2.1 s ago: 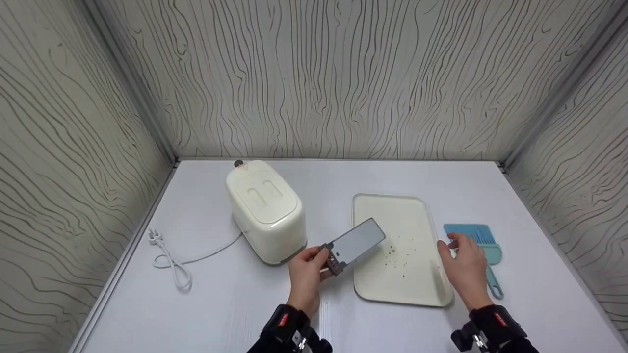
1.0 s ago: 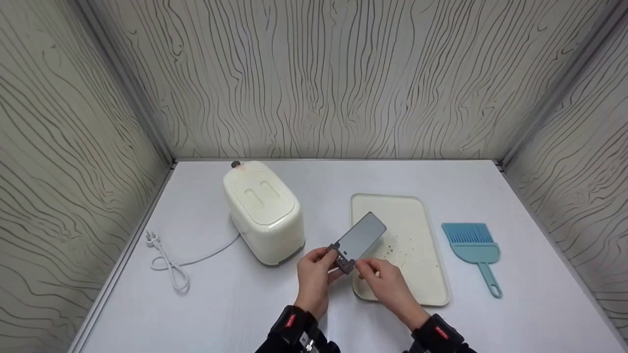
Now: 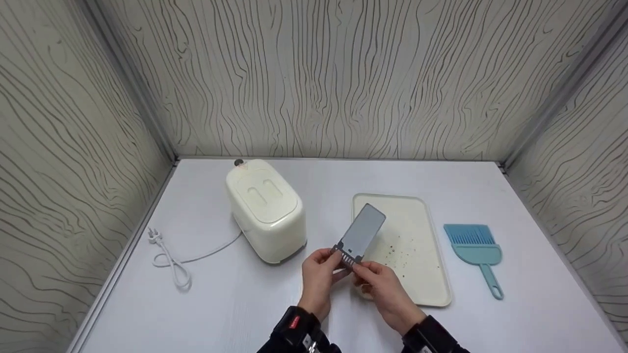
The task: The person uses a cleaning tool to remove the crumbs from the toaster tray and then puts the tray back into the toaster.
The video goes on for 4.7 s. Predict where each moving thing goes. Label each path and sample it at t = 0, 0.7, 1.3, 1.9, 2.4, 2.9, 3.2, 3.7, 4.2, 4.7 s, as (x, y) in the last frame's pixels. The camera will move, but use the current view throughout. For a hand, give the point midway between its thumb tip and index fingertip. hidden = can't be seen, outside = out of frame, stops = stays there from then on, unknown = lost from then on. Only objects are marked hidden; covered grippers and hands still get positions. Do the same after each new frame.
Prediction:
gray metal toaster crumb tray: (360, 234) (355, 229) (354, 235) (352, 236) (362, 231) (365, 231) (366, 231) (363, 232) (355, 239) (339, 258)
left hand: (349, 260) (360, 270) (369, 280) (371, 281) (343, 257) (297, 207) (281, 197) (261, 193) (253, 194) (253, 195)
right hand: (360, 274) (374, 265) (381, 265) (380, 266) (388, 262) (391, 261) (392, 261) (390, 262) (382, 269) (366, 284)

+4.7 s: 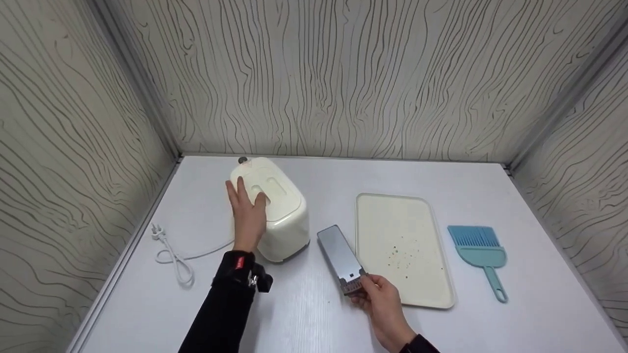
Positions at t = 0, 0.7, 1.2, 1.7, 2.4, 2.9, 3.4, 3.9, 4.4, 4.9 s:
gray metal toaster crumb tray: (341, 258) (333, 263) (331, 268) (320, 274) (318, 276) (315, 276) (312, 273) (310, 270) (308, 268) (304, 264)
right hand: (369, 285) (359, 290) (358, 295) (348, 300) (347, 302) (346, 302) (343, 297) (342, 295) (338, 293) (332, 289)

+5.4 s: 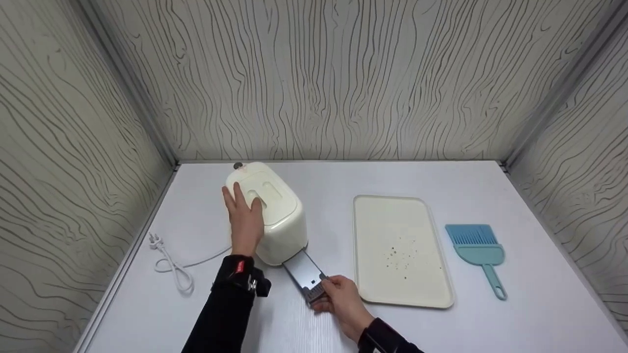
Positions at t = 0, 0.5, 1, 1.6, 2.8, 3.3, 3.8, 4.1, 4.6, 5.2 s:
right hand: (329, 290) (327, 288) (324, 285) (319, 278) (311, 267) (309, 265) stops

